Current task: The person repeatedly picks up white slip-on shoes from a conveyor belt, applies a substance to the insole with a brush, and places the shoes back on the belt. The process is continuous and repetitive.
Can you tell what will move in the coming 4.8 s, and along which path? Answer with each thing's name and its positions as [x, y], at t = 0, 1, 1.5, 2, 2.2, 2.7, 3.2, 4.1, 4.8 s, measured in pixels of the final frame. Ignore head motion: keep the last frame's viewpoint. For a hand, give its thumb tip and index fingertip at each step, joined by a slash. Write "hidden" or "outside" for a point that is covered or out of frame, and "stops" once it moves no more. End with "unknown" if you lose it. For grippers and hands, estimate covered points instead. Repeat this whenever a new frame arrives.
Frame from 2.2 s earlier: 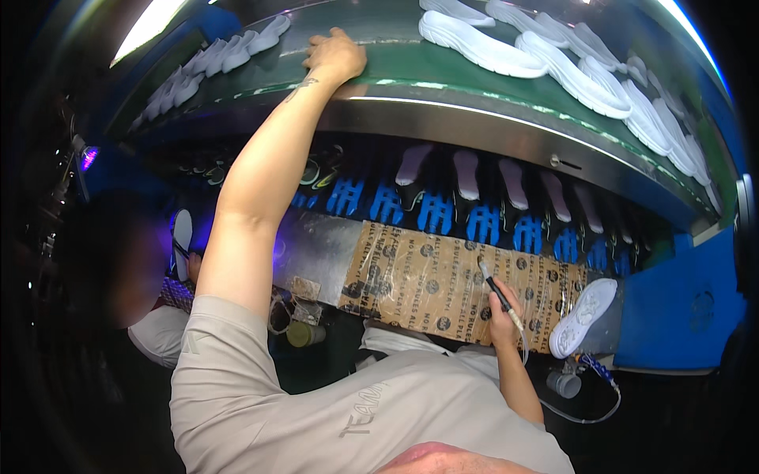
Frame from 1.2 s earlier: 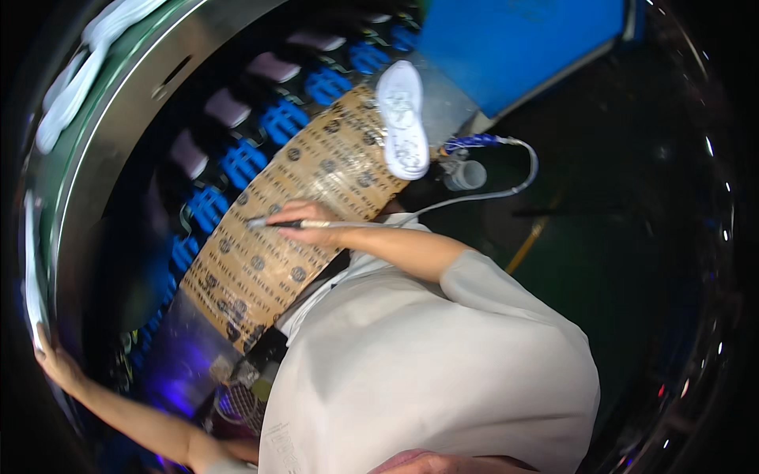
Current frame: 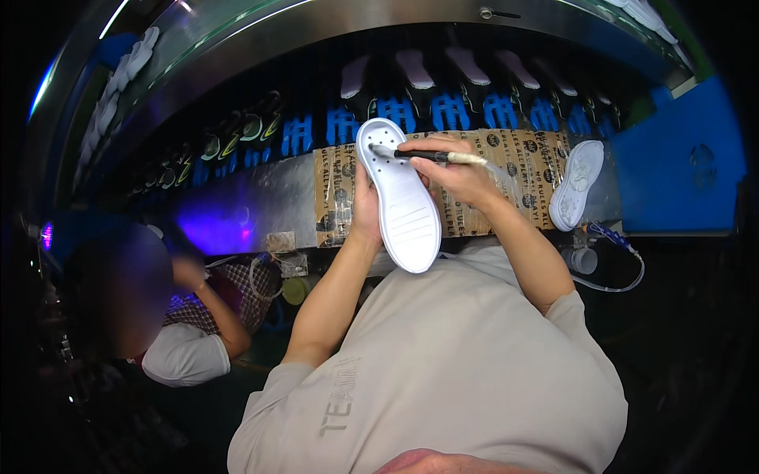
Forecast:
black glue brush with hose: [425, 155] [435, 205] [431, 198] [467, 193] [492, 203] [525, 179] [465, 177] [497, 171] [495, 178]
white shoe sole: [398, 196] [345, 142] [403, 127] [409, 154] [408, 162] [388, 180] [412, 183] [380, 24] outside
left hand: [358, 162]/[409, 154] [294, 114]/[349, 92] [394, 75]/[416, 101] [441, 120]/[422, 133] [447, 130]/[422, 138] [438, 133]/[414, 156] [411, 134]/[439, 143] [299, 21]/outside [184, 37]/[153, 41]
right hand: [410, 171]/[402, 154] [406, 230]/[389, 211] [424, 216]/[404, 202] [455, 207]/[437, 193] [479, 213]/[462, 203] [510, 194]/[496, 179] [454, 184]/[451, 165] [488, 169]/[488, 157] [484, 177]/[485, 164]

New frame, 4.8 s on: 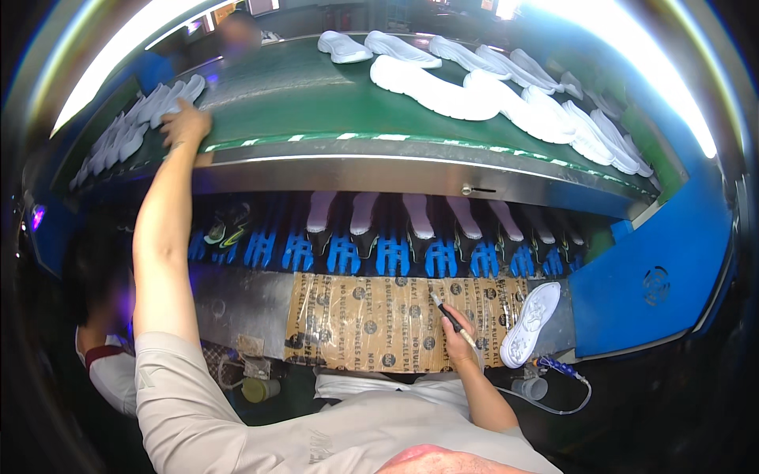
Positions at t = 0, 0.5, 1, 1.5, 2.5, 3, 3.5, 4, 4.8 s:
black glue brush with hose: [453, 320] [451, 319] [454, 315] [427, 317] [375, 339] [384, 359] [393, 351] [416, 337] [422, 318]
white shoe sole: [187, 94] [181, 94] [257, 125] [353, 354] [341, 315] [319, 288] [371, 290] [355, 313] [344, 313]
left hand: [206, 111]/[180, 98] [191, 123]/[175, 115] [173, 174]/[175, 157] [320, 318]/[363, 316] [310, 278]/[352, 272] [281, 246]/[331, 241] [379, 236]/[395, 258] [396, 276]/[382, 285] [363, 262]/[372, 277]
right hand: [444, 319]/[446, 307] [442, 318]/[444, 305] [444, 313]/[444, 302] [419, 320]/[415, 307] [358, 345]/[349, 330] [364, 376]/[352, 361] [379, 369]/[370, 351] [400, 353]/[386, 339] [403, 326]/[397, 305]

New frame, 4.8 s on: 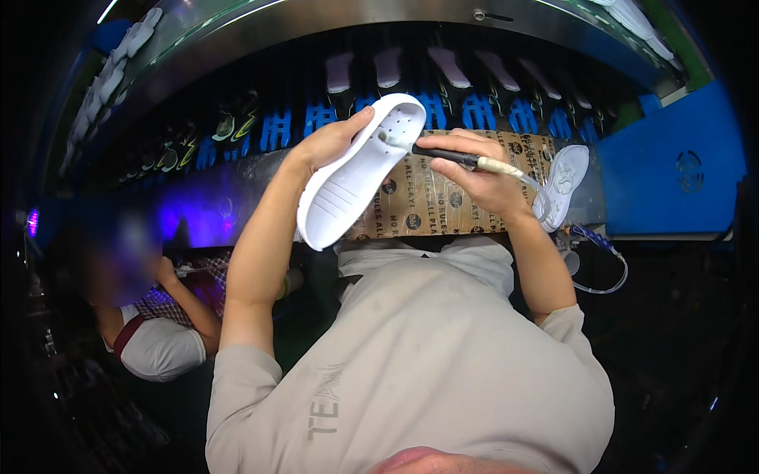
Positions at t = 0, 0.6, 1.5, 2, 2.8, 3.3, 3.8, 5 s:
black glue brush with hose: [451, 155] [473, 179] [460, 187] [477, 164] [395, 191] [400, 215] [421, 221] [470, 174]
white shoe sole: [359, 172] outside outside stops
white shoe sole: hidden [125, 42] [119, 90] [337, 193] [381, 186] [352, 147] [353, 106] [356, 159]
left hand: [373, 109]/[386, 130] outside [118, 109]/[106, 124] [280, 158]/[322, 134] [330, 148]/[370, 131] [300, 113]/[356, 98] [305, 44]/[385, 53] [406, 97]/[390, 122]
right hand: [430, 167]/[420, 142] [459, 187]/[456, 161] [445, 192]/[440, 170] [465, 168]/[459, 152] [384, 192]/[369, 179] [385, 226]/[369, 213] [403, 244]/[386, 225] [449, 187]/[430, 170]

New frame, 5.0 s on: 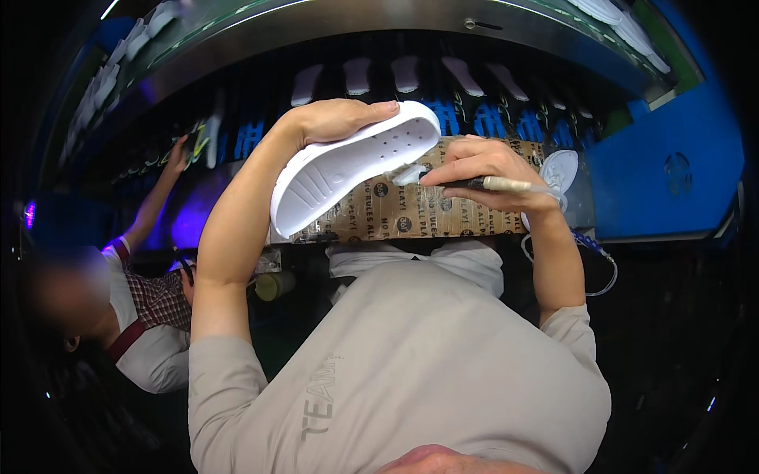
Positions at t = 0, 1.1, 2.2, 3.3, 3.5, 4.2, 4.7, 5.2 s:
black glue brush with hose: [463, 181] [490, 173] [485, 174] [408, 184] [407, 202] [405, 220] [423, 203] [466, 184]
white shoe sole: [353, 166] outside stops
white shoe sole: hidden [126, 45] [253, 79] [374, 181] [357, 167] [376, 126] [377, 162] [350, 176]
left hand: [403, 108]/[386, 130] outside [178, 113]/[204, 83] [329, 144]/[380, 132] [316, 135]/[372, 122] [352, 70]/[399, 88] [412, 113]/[401, 131] [390, 124]/[376, 146]
right hand: [443, 194]/[425, 177] [479, 177]/[481, 154] [470, 176]/[467, 164] [393, 198]/[382, 180] [389, 216]/[378, 199] [397, 232]/[379, 217] [413, 208]/[393, 193] [446, 197]/[429, 180]

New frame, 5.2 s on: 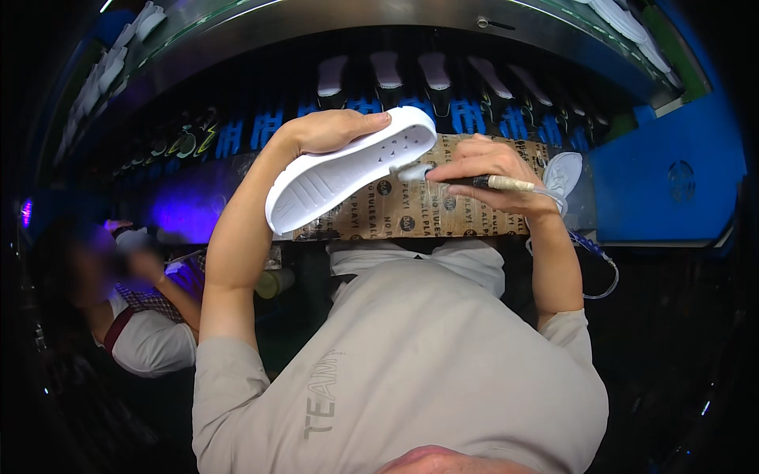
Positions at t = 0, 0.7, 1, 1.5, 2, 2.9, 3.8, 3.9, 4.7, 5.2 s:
black glue brush with hose: [467, 179] [485, 184] [469, 196] [460, 195] [504, 160] [394, 185] [415, 215] [411, 209] [441, 205] [465, 192]
white shoe sole: [350, 169] [338, 59] outside stops
white shoe sole: hidden [152, 15] [152, 15] [153, 10] [262, 78] [376, 193] [348, 131] [356, 121] [375, 168] [355, 176]
left hand: [391, 116]/[377, 139] outside outside [175, 26]/[150, 38] [199, 106]/[221, 72] [336, 151]/[376, 139] [294, 95]/[360, 82] [309, 78]/[378, 78] [438, 126]/[416, 141] [418, 132]/[394, 146]
right hand: [446, 191]/[429, 173] [456, 202]/[453, 167] [450, 208]/[447, 179] [446, 203]/[440, 179] [493, 159]/[491, 144] [383, 188]/[374, 172] [395, 235]/[380, 215] [395, 232]/[381, 213] [430, 214]/[408, 201] [450, 203]/[433, 186]

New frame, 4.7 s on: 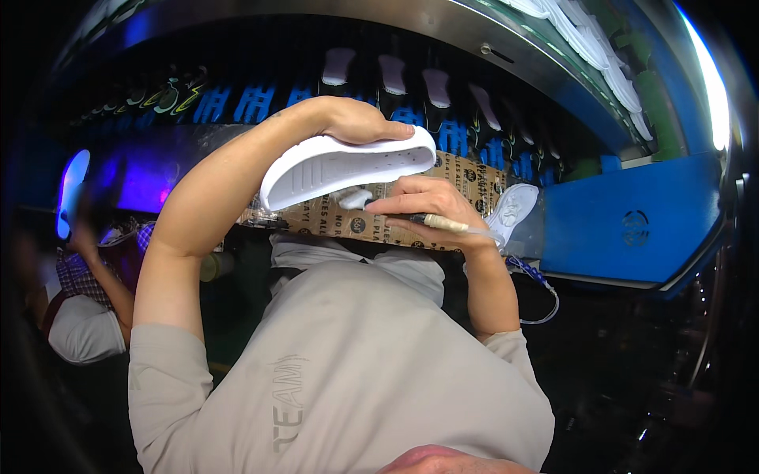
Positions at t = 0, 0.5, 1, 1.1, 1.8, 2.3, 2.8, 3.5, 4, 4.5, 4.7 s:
black glue brush with hose: [406, 214] [432, 205] [433, 203] [436, 173] [400, 211] [419, 194] [406, 201] [431, 221] [438, 184] [377, 171] [366, 178]
white shoe sole: [346, 165] [325, 170] [327, 171] [338, 172] [335, 161] outside outside outside hidden hidden hidden
white shoe sole: hidden hidden hidden hidden hidden hidden outside outside [279, 149] [346, 199] [343, 191]
left hand: [417, 136]/[387, 146] [397, 137]/[365, 147] [382, 126]/[357, 143] [372, 115]/[365, 134] [330, 102]/[367, 115] outside outside/[125, 2] outside [216, 97]/[264, 84] [308, 153]/[358, 159] [307, 149]/[352, 150]
right hand: [392, 222]/[374, 205] [414, 213]/[401, 195] [414, 211]/[405, 189] [411, 182]/[408, 160] [387, 221]/[380, 195] [407, 194]/[408, 178] [395, 203]/[394, 186] [418, 220]/[420, 201] [423, 183]/[420, 170] [362, 170]/[360, 151] [351, 185]/[346, 165]

